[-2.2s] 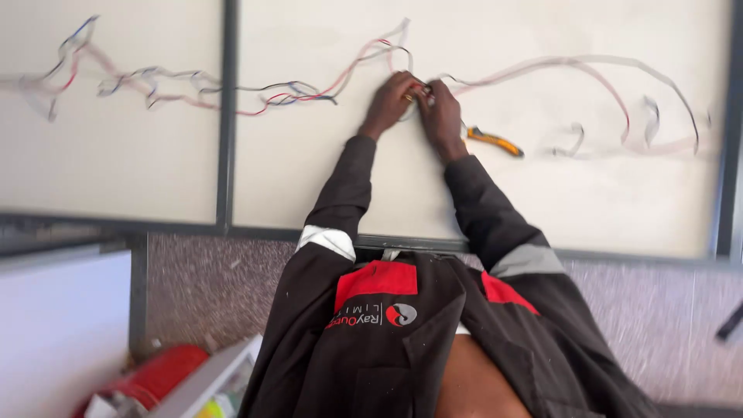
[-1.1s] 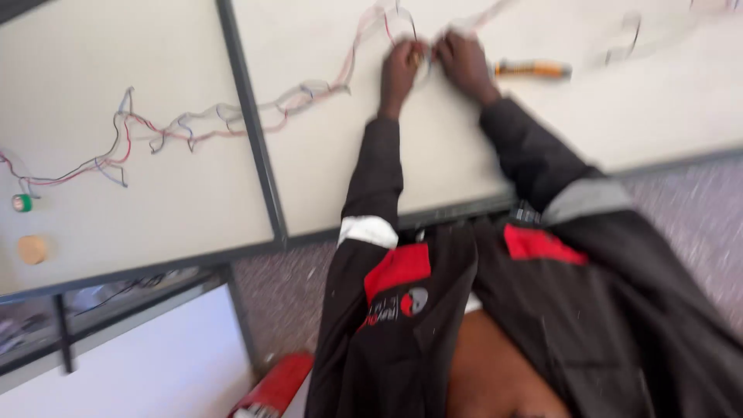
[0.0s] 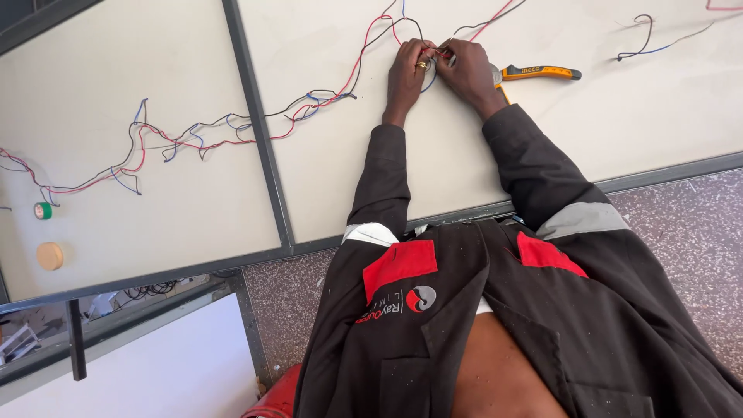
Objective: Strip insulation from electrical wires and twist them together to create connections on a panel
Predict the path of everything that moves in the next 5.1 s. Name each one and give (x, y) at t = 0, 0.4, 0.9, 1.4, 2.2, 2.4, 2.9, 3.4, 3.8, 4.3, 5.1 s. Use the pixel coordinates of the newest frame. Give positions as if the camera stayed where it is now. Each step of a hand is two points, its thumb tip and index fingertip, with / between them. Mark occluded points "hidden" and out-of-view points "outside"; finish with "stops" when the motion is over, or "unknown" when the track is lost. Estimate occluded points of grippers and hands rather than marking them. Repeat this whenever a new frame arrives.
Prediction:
short blue and black wire piece: (432, 79) (434, 74) (428, 70) (417, 66) (454, 30) (451, 33) hidden hidden hidden (427, 70) hidden
left hand: (428, 51)/(435, 50) (433, 45)/(433, 48) (390, 42)/(393, 40) (388, 67)/(401, 63) (451, 45)/(453, 39) (448, 48)/(447, 41) (445, 55)/(429, 63) (442, 53)/(440, 40) (430, 53)/(446, 38) (415, 72)/(429, 56) (434, 61)/(442, 50)
right hand: (438, 56)/(442, 58) (435, 48)/(436, 44) (441, 43)/(438, 54) (449, 38)/(435, 28) (449, 33)/(448, 38) (446, 35)/(448, 17) (441, 43)/(444, 40) (444, 35)/(449, 39) (448, 38)/(455, 55) (432, 51)/(441, 49) (440, 42)/(448, 51)

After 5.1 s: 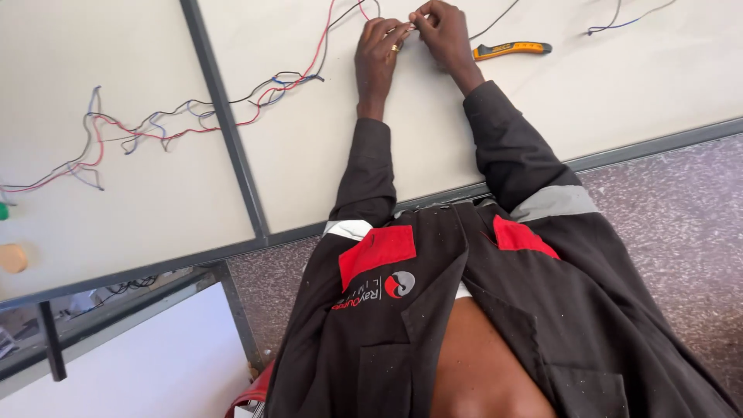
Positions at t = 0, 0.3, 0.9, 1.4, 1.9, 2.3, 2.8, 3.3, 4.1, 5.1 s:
left hand: (402, 32)/(409, 21) (388, 49)/(409, 27) (407, 32)/(413, 23) (407, 39)/(415, 35) (402, 27)/(410, 29) (407, 32)/(409, 30) (398, 31)/(407, 24) (405, 23)/(412, 21) (401, 31)/(404, 32) (394, 38)/(416, 15)
right hand: (408, 13)/(417, 22) (408, 17)/(418, 33) (410, 18)/(421, 24) (420, 34)/(417, 47) (405, 30)/(411, 28) (415, 26)/(421, 37) (408, 22)/(415, 35) (422, 37)/(416, 19) (410, 19)/(418, 38) outside/(413, 30)

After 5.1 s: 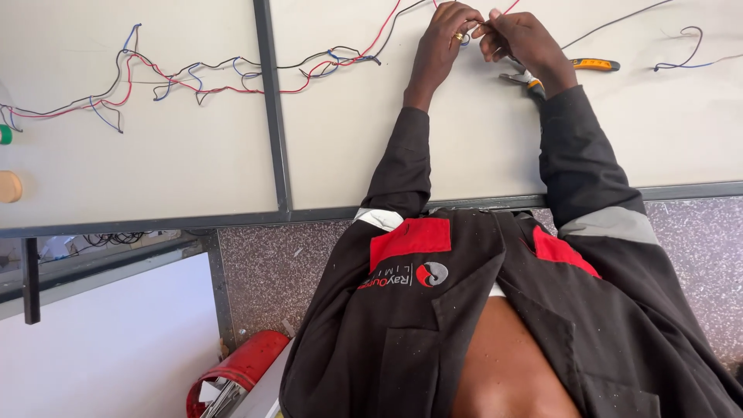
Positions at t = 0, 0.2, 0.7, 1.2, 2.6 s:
left hand: (454, 42)/(482, 24) (460, 39)/(485, 25) (469, 28)/(478, 29) (467, 27)/(475, 23) (477, 33)/(480, 36)
right hand: (489, 8)/(473, 38) (483, 43)/(496, 18) (482, 25)/(487, 34) (487, 15)/(486, 17) (480, 35)/(482, 45)

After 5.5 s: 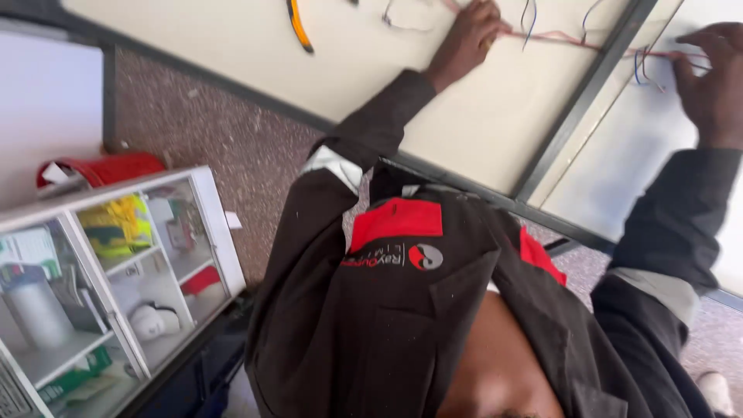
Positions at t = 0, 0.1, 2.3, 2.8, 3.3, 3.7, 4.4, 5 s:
orange and black pliers: (313, 14) (313, 14) (313, 14) outside (401, 67) (417, 2) (413, 58) (415, 2)
long red and black wire harness: (511, 33) (507, 31) outside outside outside outside outside outside
left hand: (496, 29)/(513, 31) (492, 29)/(511, 33) outside outside outside outside outside outside
right hand: (681, 43)/(689, 38) (666, 40)/(682, 43) (442, 19)/(443, 15) (313, 2)/outside (357, 90)/(367, 70) (384, 22)/(389, 7) (375, 62)/(391, 41) outside/(393, 0)

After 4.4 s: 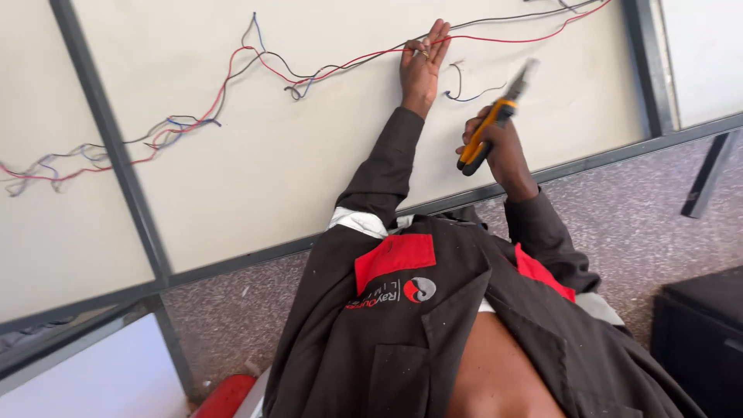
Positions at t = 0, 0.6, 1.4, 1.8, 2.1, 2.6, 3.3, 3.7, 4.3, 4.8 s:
orange and black pliers: (499, 114) (453, 85) (471, 33) (465, 41) (474, 47) (487, 48) (490, 45) (488, 46) (476, 51) (509, 61)
long red and black wire harness: (366, 58) (351, 54) (390, 54) (381, 61) (374, 58) (390, 51) (386, 58) (396, 55) (379, 55) (361, 56)
left hand: (434, 36)/(425, 47) (416, 38)/(413, 48) (438, 39)/(437, 46) (438, 46)/(439, 46) (410, 38)/(428, 29) (420, 32)/(437, 31) (416, 45)/(443, 40) (440, 23)/(442, 32) (434, 43)/(432, 42) unknown
right hand: (484, 134)/(484, 113) (442, 92)/(443, 94) (461, 46)/(465, 53) (460, 52)/(467, 57) (466, 74)/(479, 76) (471, 60)/(495, 66) (492, 57)/(500, 55) (494, 51)/(497, 52) (473, 52)/(496, 59) unknown

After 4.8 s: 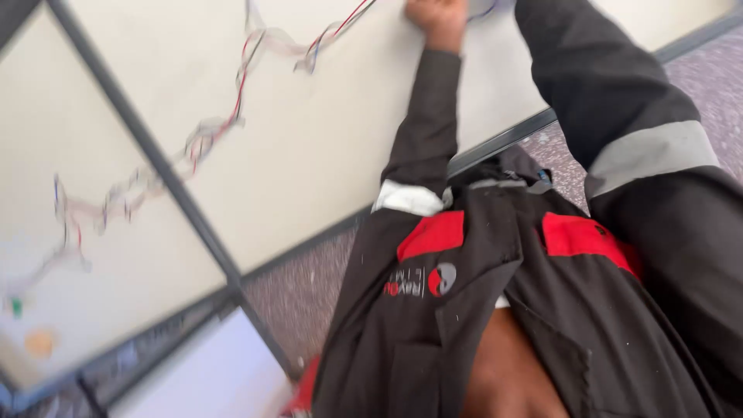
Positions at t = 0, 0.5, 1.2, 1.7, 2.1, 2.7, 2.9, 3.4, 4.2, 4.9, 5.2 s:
long red and black wire harness: (377, 23) (356, 28) (395, 17) (370, 19) (373, 13) (396, 4) (399, 6) (392, 8) (388, 11) outside (395, 2)
short blue and black wire piece: (482, 13) (482, 13) (486, 28) (488, 38) (474, 49) (491, 41) (497, 43) (496, 42) (490, 44) stops

